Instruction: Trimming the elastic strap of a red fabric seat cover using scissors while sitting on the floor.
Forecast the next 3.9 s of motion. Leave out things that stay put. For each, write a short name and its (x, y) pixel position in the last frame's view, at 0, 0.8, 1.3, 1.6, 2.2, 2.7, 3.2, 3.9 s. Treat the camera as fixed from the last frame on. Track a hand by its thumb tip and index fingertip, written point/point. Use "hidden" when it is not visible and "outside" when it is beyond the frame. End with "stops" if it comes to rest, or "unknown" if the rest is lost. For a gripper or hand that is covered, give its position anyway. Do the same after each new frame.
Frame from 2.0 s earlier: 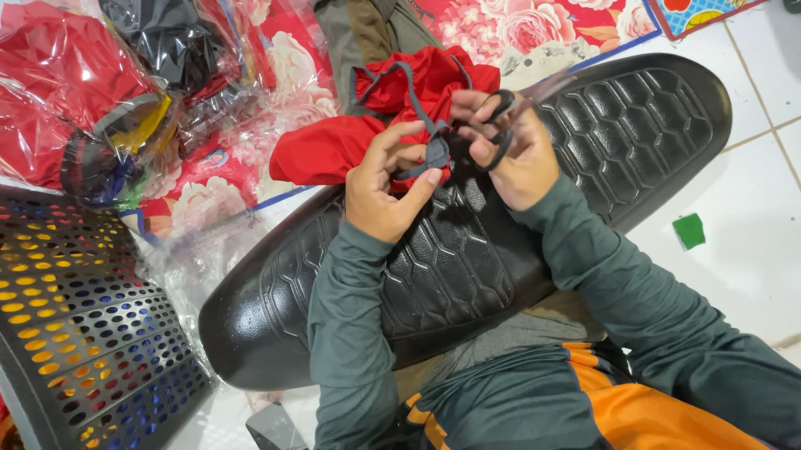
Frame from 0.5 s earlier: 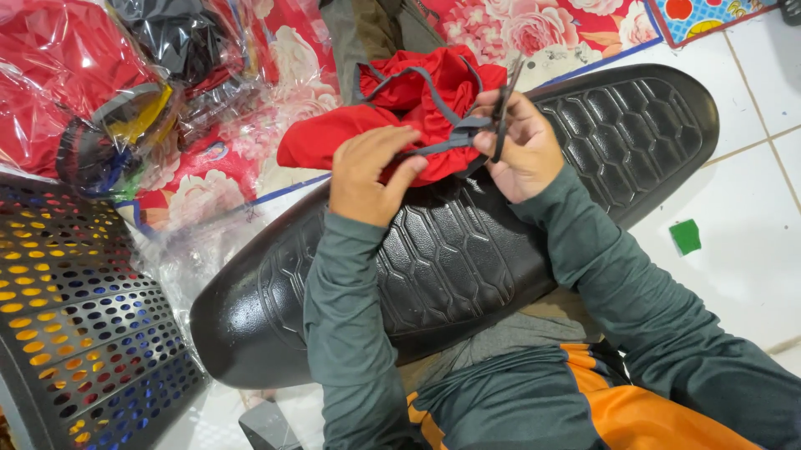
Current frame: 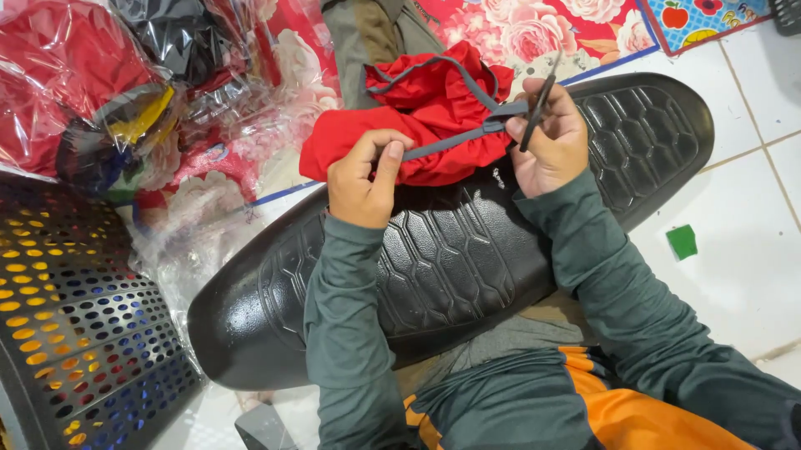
red fabric seat cover with gray elastic trim: (416, 117) (411, 112) (409, 118) (424, 113) (439, 110) (445, 109) (446, 108) (415, 108)
black-handled scissors: (539, 103) (474, 134) (529, 98) (560, 68) (551, 51) (571, 44) (572, 42) (453, 128)
left hand: (398, 145)/(407, 145) (428, 149)/(412, 116) (339, 159)/(343, 126) (368, 163)/(366, 140) (367, 141)/(379, 130) (370, 138)/(344, 96) (373, 140)/(359, 96) (361, 137)/(331, 93)
right hand: (508, 124)/(530, 86) (448, 169)/(462, 118) (494, 118)/(528, 82) (521, 91)/(564, 63) (529, 83)/(570, 47) (539, 72)/(583, 48) (543, 68)/(587, 44) (428, 150)/(463, 117)

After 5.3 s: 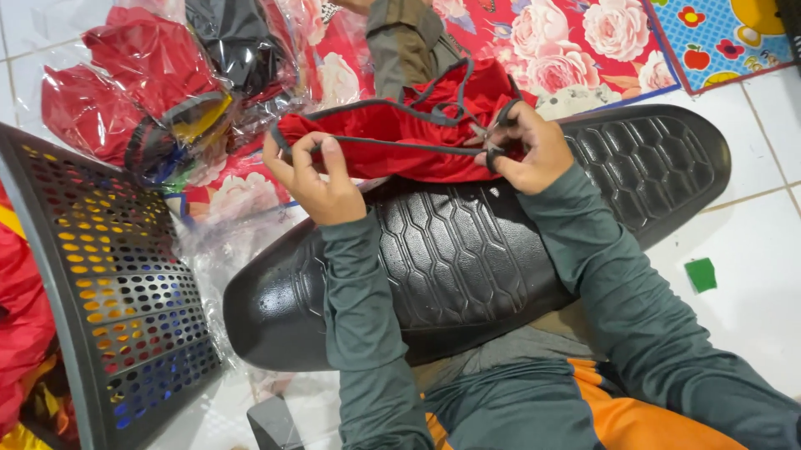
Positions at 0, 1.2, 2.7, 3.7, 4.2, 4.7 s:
red fabric seat cover with gray elastic trim: (413, 135) (418, 127) (433, 129) (426, 134) stops
black-handled scissors: (491, 138) (493, 140) (541, 149) (528, 147) (531, 145) (537, 146)
left hand: (328, 140)/(326, 137) (468, 175)/(452, 155) (458, 151)/(457, 140) (468, 154)/(478, 141) (485, 170)/(484, 154) (488, 173)/(488, 158)
right hand: (480, 156)/(490, 129) (481, 163)/(483, 131) (494, 154)/(539, 133) (497, 144)/(525, 134) (499, 145)/(528, 133) (502, 145)/(532, 135)

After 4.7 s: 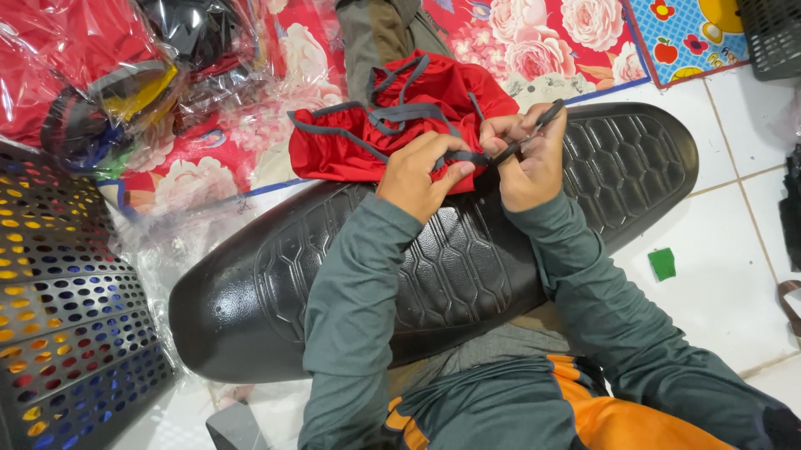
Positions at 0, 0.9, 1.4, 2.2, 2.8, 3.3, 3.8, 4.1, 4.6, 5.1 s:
black-handled scissors: (526, 136) (521, 133) (515, 173) (518, 173) (515, 170) (543, 150) (484, 161) (501, 151) (510, 140) (522, 131)
left hand: (473, 165)/(473, 148) (459, 149)/(463, 140) (448, 144)/(452, 140) (463, 156)/(461, 159) (462, 160)/(460, 166) (454, 153)/(452, 157) (436, 150)/(442, 143) (256, 125)/(254, 123) (259, 139)/(244, 119) (484, 163)/(474, 126)
right hand: (488, 135)/(521, 124) (483, 140)/(526, 116) (517, 187)/(540, 164) (537, 201)/(552, 158) (548, 193)/(553, 155) (543, 175)/(554, 148) (473, 184)/(496, 149) (480, 180)/(505, 135) (489, 172)/(509, 122) (497, 169)/(518, 116)

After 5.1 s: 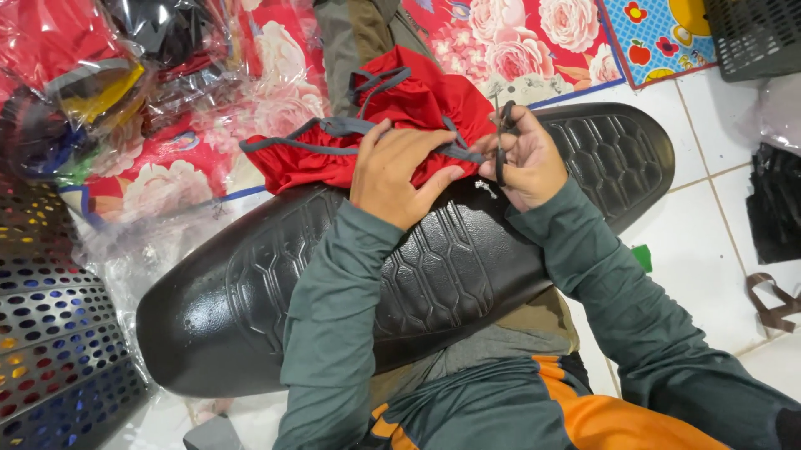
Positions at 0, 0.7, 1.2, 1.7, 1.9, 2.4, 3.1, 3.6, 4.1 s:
black-handled scissors: (501, 134) (514, 134) (515, 128) (528, 174) (525, 169) (518, 171) (519, 166) (536, 157) (525, 157)
left hand: (463, 167)/(451, 130) (456, 166)/(453, 151) (453, 169)/(459, 150) (457, 165)/(456, 149) (465, 167)/(461, 150) (463, 160)/(462, 163) (457, 159)/(458, 164) (463, 168)/(459, 152) (464, 171)/(460, 154)
right hand: (476, 173)/(496, 119) (490, 159)/(504, 112) (493, 154)/(503, 111) (472, 173)/(526, 153) (471, 172)/(522, 154) (475, 169)/(518, 160) (483, 165)/(514, 156) (496, 157)/(532, 140) (473, 161)/(516, 144)

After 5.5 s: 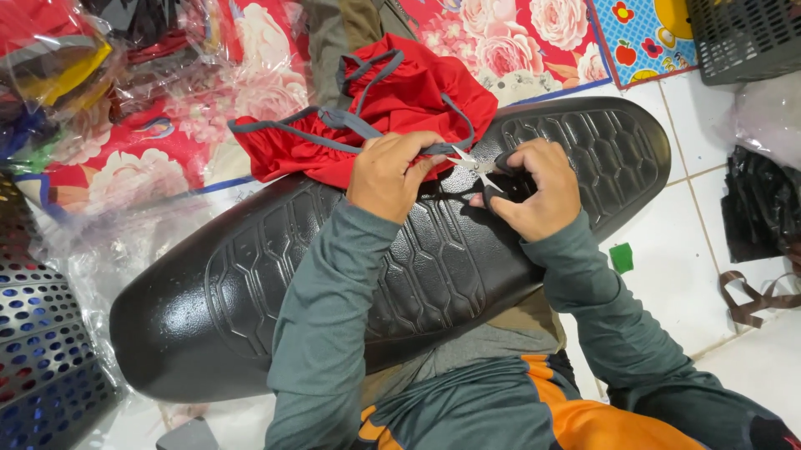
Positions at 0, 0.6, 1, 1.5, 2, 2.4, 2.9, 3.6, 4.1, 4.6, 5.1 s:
black-handled scissors: (488, 171) (483, 173) (484, 172) (483, 171) (482, 172) (478, 171) (479, 175) (491, 172) (591, 135) (509, 121) (509, 138)
left hand: (443, 155)/(439, 143) (443, 160)/(440, 146) (443, 160)/(439, 147) (440, 162)/(436, 148) (440, 161)/(438, 146) (441, 162)/(441, 148) (443, 162)/(442, 148) (444, 162)/(444, 149) (456, 167)/(453, 150) (440, 163)/(448, 152) (421, 157)/(439, 147)
right hand: (473, 194)/(508, 171) (475, 189)/(506, 175) (485, 185)/(508, 173) (486, 180)/(510, 171) (483, 184)/(505, 175) (481, 185)/(503, 177) (481, 189)/(504, 180) (481, 186)/(505, 177) (565, 140)/(579, 113) (478, 132)/(511, 108) (476, 151)/(502, 121)

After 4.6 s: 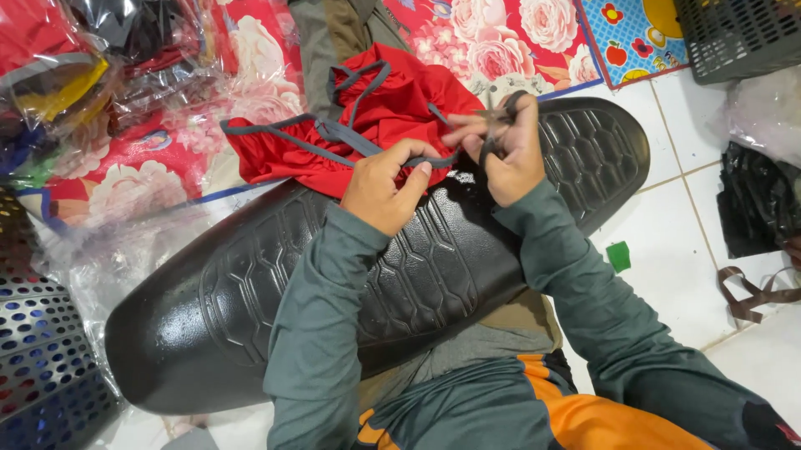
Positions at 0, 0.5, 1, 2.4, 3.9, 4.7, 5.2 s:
red fabric seat cover with gray elastic trim: (369, 122) (373, 126) (387, 125) (394, 137) (442, 143) (414, 147) (407, 141)
black-handled scissors: (496, 126) (496, 143) (491, 200) (513, 194) (651, 130) (611, 116) (526, 187)
left hand: (429, 169)/(437, 158) (411, 163)/(428, 152) (401, 144)/(410, 153) (435, 213)/(437, 213) (306, 165)/(313, 158) (367, 139)/(347, 168) (396, 146)/(379, 169)
right hand: (465, 137)/(497, 113) (465, 156)/(490, 125) (479, 177)/(487, 172) (461, 211)/(479, 174) (598, 152)/(622, 126) (573, 117)/(592, 106) (473, 186)/(521, 166)

